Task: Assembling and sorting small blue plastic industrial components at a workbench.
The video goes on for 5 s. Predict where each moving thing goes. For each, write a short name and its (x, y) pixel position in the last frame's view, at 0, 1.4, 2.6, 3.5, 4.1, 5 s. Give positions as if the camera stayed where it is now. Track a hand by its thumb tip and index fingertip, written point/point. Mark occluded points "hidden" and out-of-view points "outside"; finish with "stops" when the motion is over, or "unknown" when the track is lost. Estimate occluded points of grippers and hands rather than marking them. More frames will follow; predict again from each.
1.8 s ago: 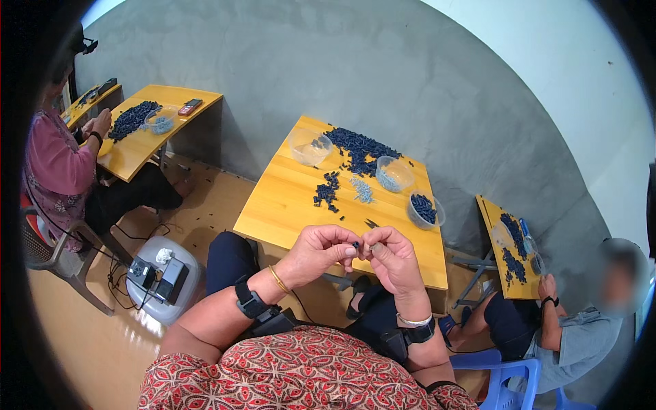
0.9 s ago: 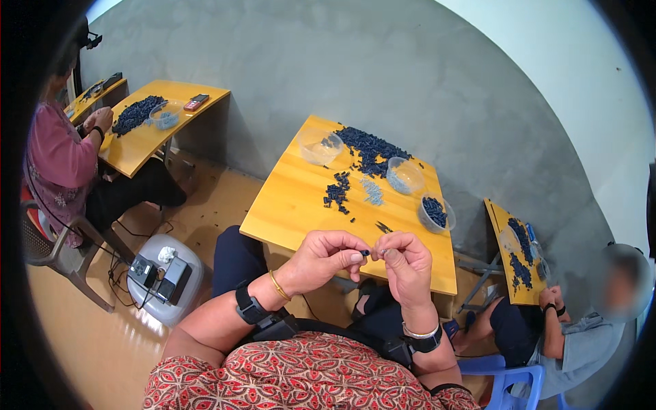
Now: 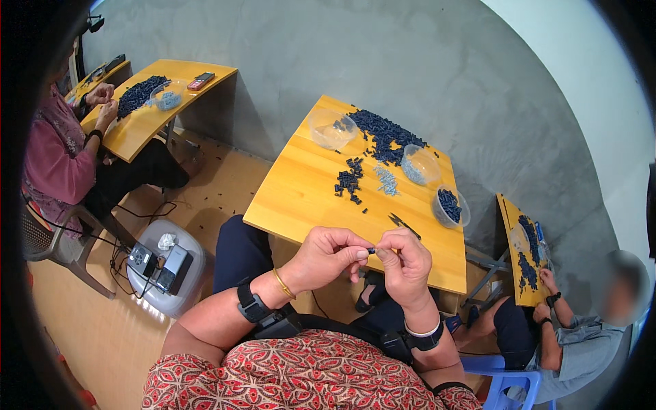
dark blue plastic sleeve: (371, 250) (365, 245) (338, 229) (347, 232) (347, 239) (349, 238)
small dark blue plastic plug: (365, 210) (365, 210) (368, 216) (355, 230) (352, 239) (353, 237)
left hand: (363, 252)/(370, 252) (358, 245)/(364, 247) (333, 230)/(339, 231) (341, 233)/(347, 235) (342, 238)/(345, 241) (344, 237)/(347, 238)
right hand: (377, 249)/(382, 247) (377, 253)/(372, 245) (369, 220)/(368, 217) (360, 233)/(358, 228) (355, 242)/(355, 238) (355, 241)/(355, 241)

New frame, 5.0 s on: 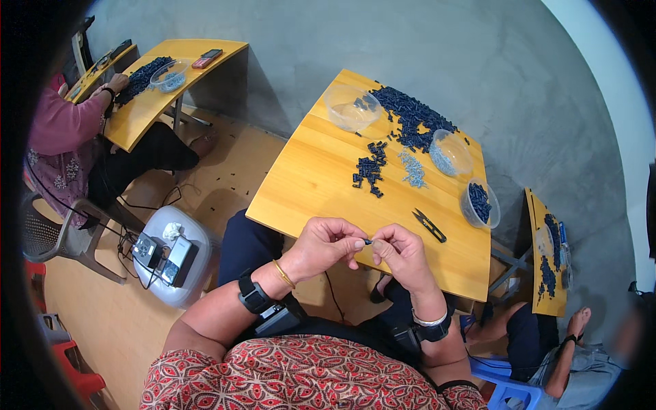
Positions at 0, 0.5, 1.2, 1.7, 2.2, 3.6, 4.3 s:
dark blue plastic sleeve: (366, 242) (361, 232) (359, 232) hidden hidden (363, 222) (365, 226)
small dark blue plastic plug: (370, 242) (366, 235) hidden hidden hidden (369, 223) (370, 224)
left hand: (359, 242)/(364, 242) (361, 238)/(367, 233) (356, 239)/(355, 236) (346, 235)/(349, 237) (345, 234)/(347, 236) (353, 224)/(361, 221) (360, 232)/(364, 229)
right hand: (372, 245)/(372, 244) (369, 239)/(366, 239) (378, 219)/(376, 217) (360, 214)/(358, 218) (361, 213)/(359, 215) (372, 226)/(375, 221) (417, 221)/(421, 211)

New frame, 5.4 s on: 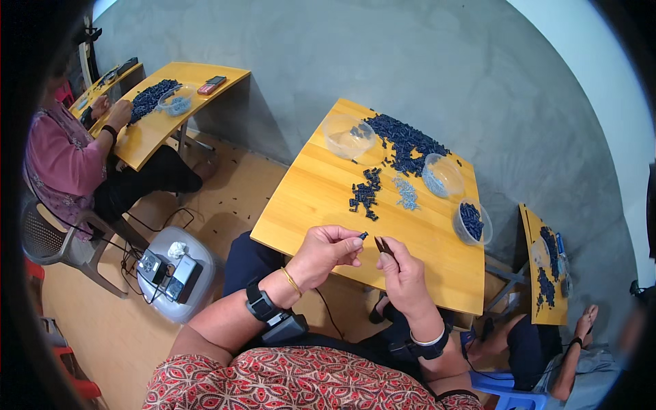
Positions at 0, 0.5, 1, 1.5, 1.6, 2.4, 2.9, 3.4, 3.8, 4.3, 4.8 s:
dark blue plastic sleeve: (362, 237) (363, 241) (363, 243) (362, 240) (361, 241) (367, 223) (366, 229) (357, 243) (359, 249) hidden hidden
small dark blue plastic plug: (365, 234) (367, 239) (367, 241) (366, 239) (365, 241) hidden hidden (362, 240) (364, 247) hidden hidden
black thread snips: (384, 247) (374, 246) (372, 248) (370, 245) (371, 244) (372, 232) (373, 235) (408, 234) (417, 243) stops
left hand: (356, 241)/(360, 241) (361, 247)/(363, 245) (360, 249)/(361, 249) (361, 246)/(364, 243) (358, 248)/(363, 247) (358, 234)/(357, 234) (356, 240)/(359, 231) (351, 245)/(357, 252) (353, 252)/(360, 256) (362, 247)/(365, 243) (360, 256)/(361, 255)
right hand: (383, 259)/(381, 243) (379, 258)/(375, 241) (379, 264)/(374, 246) (376, 261)/(372, 232) (374, 260)/(371, 231) (371, 242)/(370, 220) (371, 244)/(367, 229) (408, 243)/(413, 227) (372, 253)/(372, 247) (371, 249)/(373, 247) (372, 242)/(371, 237)

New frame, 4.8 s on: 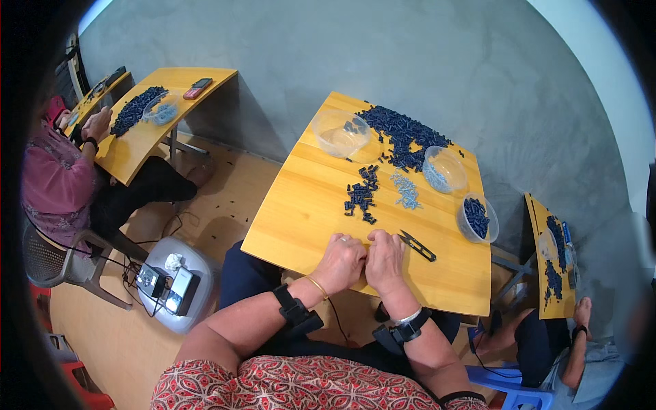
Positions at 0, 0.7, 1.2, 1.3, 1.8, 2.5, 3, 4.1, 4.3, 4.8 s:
left hand: (359, 262)/(361, 261) (361, 245)/(366, 247) (360, 255)/(366, 257) (362, 256)/(368, 257) (340, 242)/(345, 241) (308, 224)/(315, 221) (319, 241)/(324, 237) (325, 236)/(331, 234) unknown
right hand: (371, 246)/(371, 241) (380, 264)/(384, 250) (375, 261)/(378, 257) (377, 262)/(379, 257) (478, 222)/(480, 218) (437, 202)/(438, 200) (423, 189)/(420, 183) (350, 211)/(355, 206) (351, 212)/(356, 205) (349, 220)/(350, 216)

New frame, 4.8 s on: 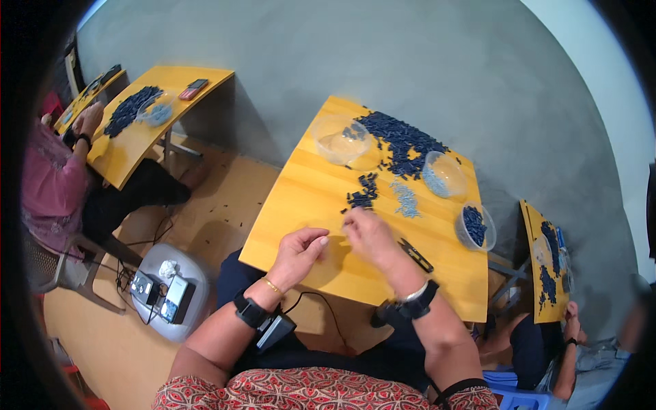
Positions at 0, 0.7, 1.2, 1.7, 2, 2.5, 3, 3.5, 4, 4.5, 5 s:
dark blue plastic sleeve: hidden (323, 249) (325, 248) (333, 254) (334, 252) (342, 257) (352, 256) (349, 255) (353, 256) stops
tiny light blue insert: hidden hidden hidden hidden hidden (387, 252) (384, 256) (382, 257) (382, 256) (366, 256) (360, 256)
left hand: (325, 241)/(330, 238) (324, 257)/(332, 256) (323, 254)/(333, 252) (331, 260)/(339, 256) (332, 258)/(341, 254) (339, 263)/(350, 256) (344, 259)/(356, 252) (342, 256)/(354, 253) (344, 258)/(354, 255) stops
right hand: (346, 229)/(347, 225) (346, 245)/(346, 242) (382, 219)/(382, 214) (414, 223)/(414, 220) (418, 225)/(419, 223) (387, 254)/(382, 250) (386, 258)/(381, 253) (384, 261)/(380, 255) (387, 257)/(381, 253) (368, 259)/(368, 252) (361, 259)/(362, 257)

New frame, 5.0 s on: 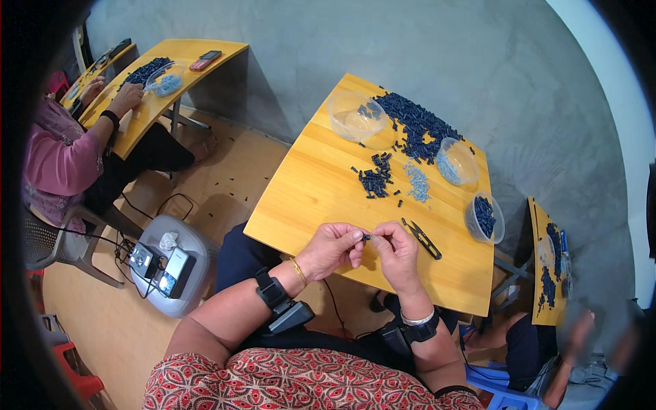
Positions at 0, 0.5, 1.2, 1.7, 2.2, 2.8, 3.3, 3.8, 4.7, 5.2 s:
black thread snips: (426, 241) (426, 241) (426, 241) (426, 241) (412, 234) (439, 217) (443, 234) stops
dark blue plastic sleeve: (366, 237) (365, 238) (362, 233) (363, 239) (355, 229) (360, 229) (357, 230) (358, 230) (361, 235) (363, 242)
small dark blue plastic plug: (404, 220) (404, 220) (404, 220) (404, 220) (404, 220) (404, 220) (390, 227) (375, 235) (365, 240) (366, 244)
left hand: (357, 233)/(367, 240) (356, 235)/(365, 240) (354, 229)/(362, 235) (356, 235)/(363, 240) (349, 225)/(357, 229) (352, 229)/(362, 228) (349, 228)/(358, 230) (350, 226)/(360, 229) (354, 230)/(362, 236) (359, 237)/(365, 242)
right hand: (372, 240)/(373, 238) (370, 239)/(373, 240) (374, 246)/(371, 235) (371, 258)/(368, 243) (407, 241)/(408, 228) (427, 234)/(429, 228) (396, 229)/(399, 228) (378, 236)/(378, 235) (367, 244)/(369, 241) (369, 248)/(370, 248)

